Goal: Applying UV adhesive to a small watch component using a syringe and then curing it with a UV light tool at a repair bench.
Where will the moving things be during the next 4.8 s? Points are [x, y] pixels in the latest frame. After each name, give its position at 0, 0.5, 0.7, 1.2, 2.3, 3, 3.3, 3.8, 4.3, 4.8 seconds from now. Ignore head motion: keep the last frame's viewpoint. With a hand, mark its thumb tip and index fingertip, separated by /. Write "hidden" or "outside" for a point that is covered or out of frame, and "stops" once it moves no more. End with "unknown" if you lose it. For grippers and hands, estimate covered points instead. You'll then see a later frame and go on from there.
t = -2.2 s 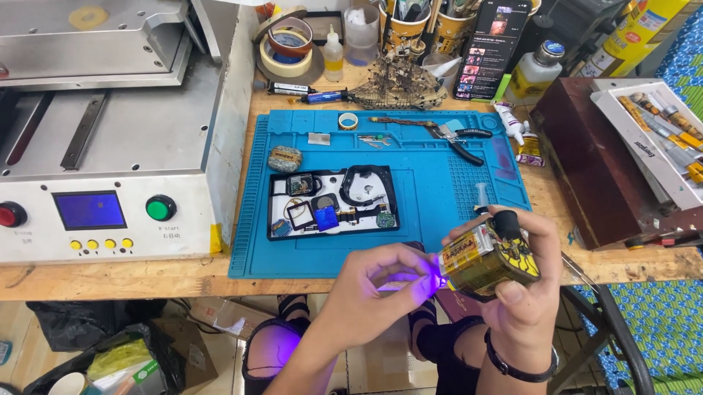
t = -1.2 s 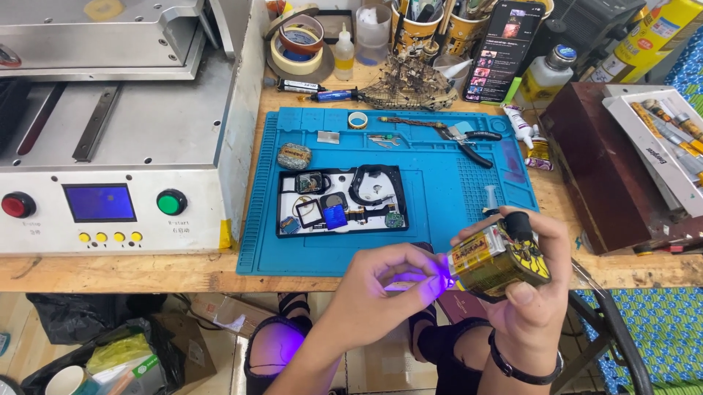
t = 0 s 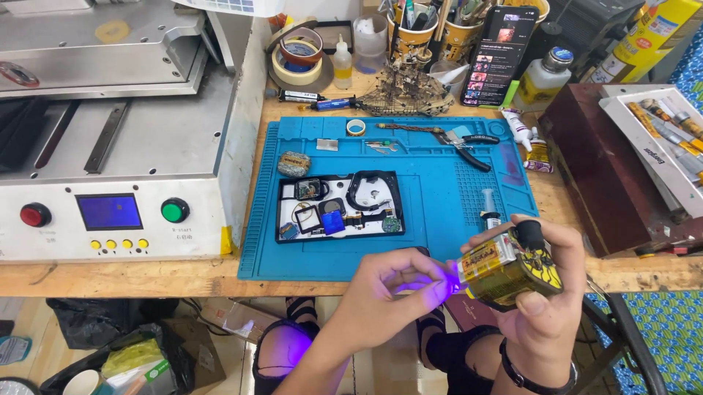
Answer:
yellow and black UV curing lamp: [509, 264] [498, 266] [493, 265] [495, 265] [492, 264] stops
left hand: [445, 286]/[446, 283] [435, 287]/[437, 282] [432, 286]/[434, 282] [434, 286]/[436, 282] [433, 285]/[433, 283] stops
right hand: [523, 295]/[524, 226] [512, 296]/[515, 226] [508, 294]/[510, 226] [508, 293]/[510, 226] [507, 294]/[508, 226] stops

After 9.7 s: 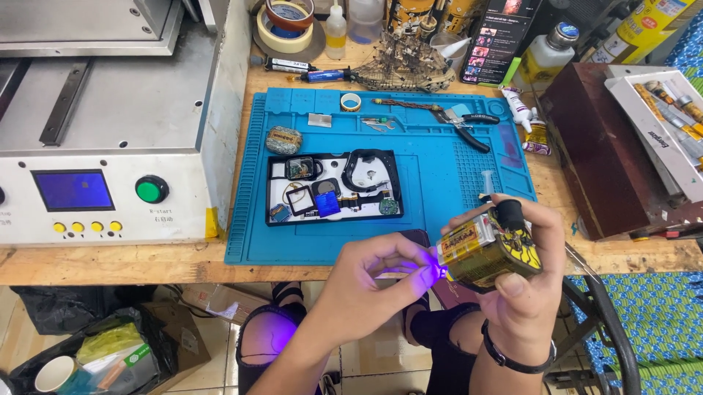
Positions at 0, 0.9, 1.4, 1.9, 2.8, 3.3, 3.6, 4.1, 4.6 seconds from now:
yellow and black UV curing lamp: [490, 247] [486, 245] [486, 241] [490, 241] [441, 192] stops
tiny metallic watch component: [443, 270] [441, 271] [440, 268] [440, 272] [395, 253] [410, 270] [411, 268] [427, 251] [401, 242]
left hand: [430, 273]/[430, 272] [430, 274]/[430, 271] [429, 272]/[429, 270] [431, 271]/[430, 274] [388, 250]/[390, 255] [400, 271]/[401, 273] [404, 271]/[404, 271] [427, 265]/[423, 245] [396, 248]/[394, 239]
right hand: [505, 280]/[504, 205] [502, 278]/[501, 205] [502, 271]/[503, 200] [509, 267]/[495, 197] [439, 212]/[470, 165] [422, 279]/[430, 247] [420, 275]/[432, 248] [439, 252]/[458, 233] [523, 219]/[534, 215]

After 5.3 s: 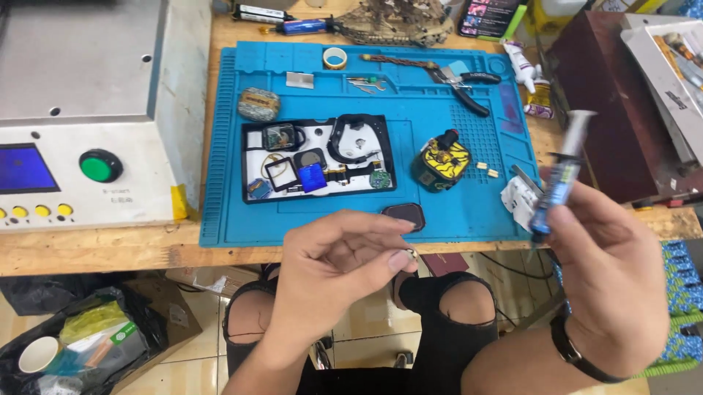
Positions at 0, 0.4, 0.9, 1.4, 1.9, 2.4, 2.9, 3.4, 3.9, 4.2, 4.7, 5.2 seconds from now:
tiny metallic watch component: [412, 253] [424, 273] [435, 296] stops
blue and black UV adhesive syringe: [558, 184] [578, 226] [576, 270] [573, 286] [564, 284] stops
left hand: [406, 260]/[406, 230] [413, 276]/[416, 262] [428, 297]/[429, 282] [429, 303]/[428, 286] [431, 301]/[428, 283] stops
right hand: [551, 209]/[550, 175] [569, 244]/[592, 164] [589, 273]/[585, 238] [594, 292]/[576, 262] [584, 291]/[570, 260] [581, 290]/[568, 262] [584, 289]/[567, 260] [586, 290]/[568, 262] [588, 291]/[570, 260] [588, 292]/[569, 262] [589, 289]/[569, 264] [583, 294]/[570, 263]

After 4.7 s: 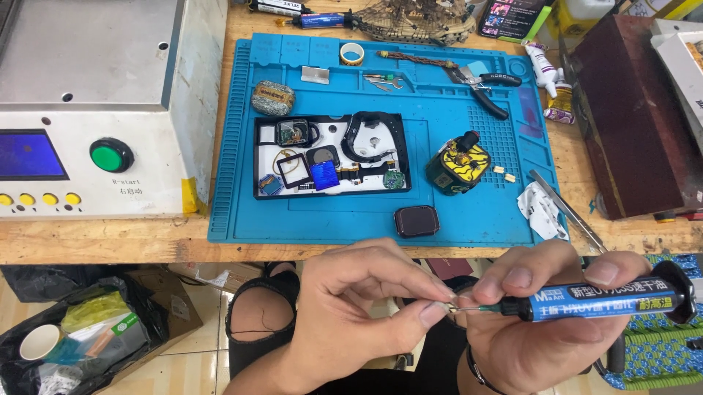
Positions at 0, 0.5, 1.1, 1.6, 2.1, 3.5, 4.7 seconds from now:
tiny metallic watch component: [451, 307] [451, 309] [452, 308] [434, 285] [443, 294] [443, 297] [445, 301]
blue and black UV adhesive syringe: [593, 301] [596, 300] [597, 299] [588, 271] [588, 270] [583, 278] [585, 279]
left hand: [443, 307]/[440, 287] [444, 308]/[440, 288] [443, 308]/[439, 288] [429, 284]/[421, 280] [437, 289]/[432, 285] [437, 294]/[432, 286] [440, 297]/[434, 290]
right hand: [613, 304]/[591, 276] [607, 308]/[592, 275] [612, 304]/[593, 274] [569, 297]/[702, 248] [569, 291]/[702, 250] [564, 289]/[701, 258] [564, 294]/[699, 266]

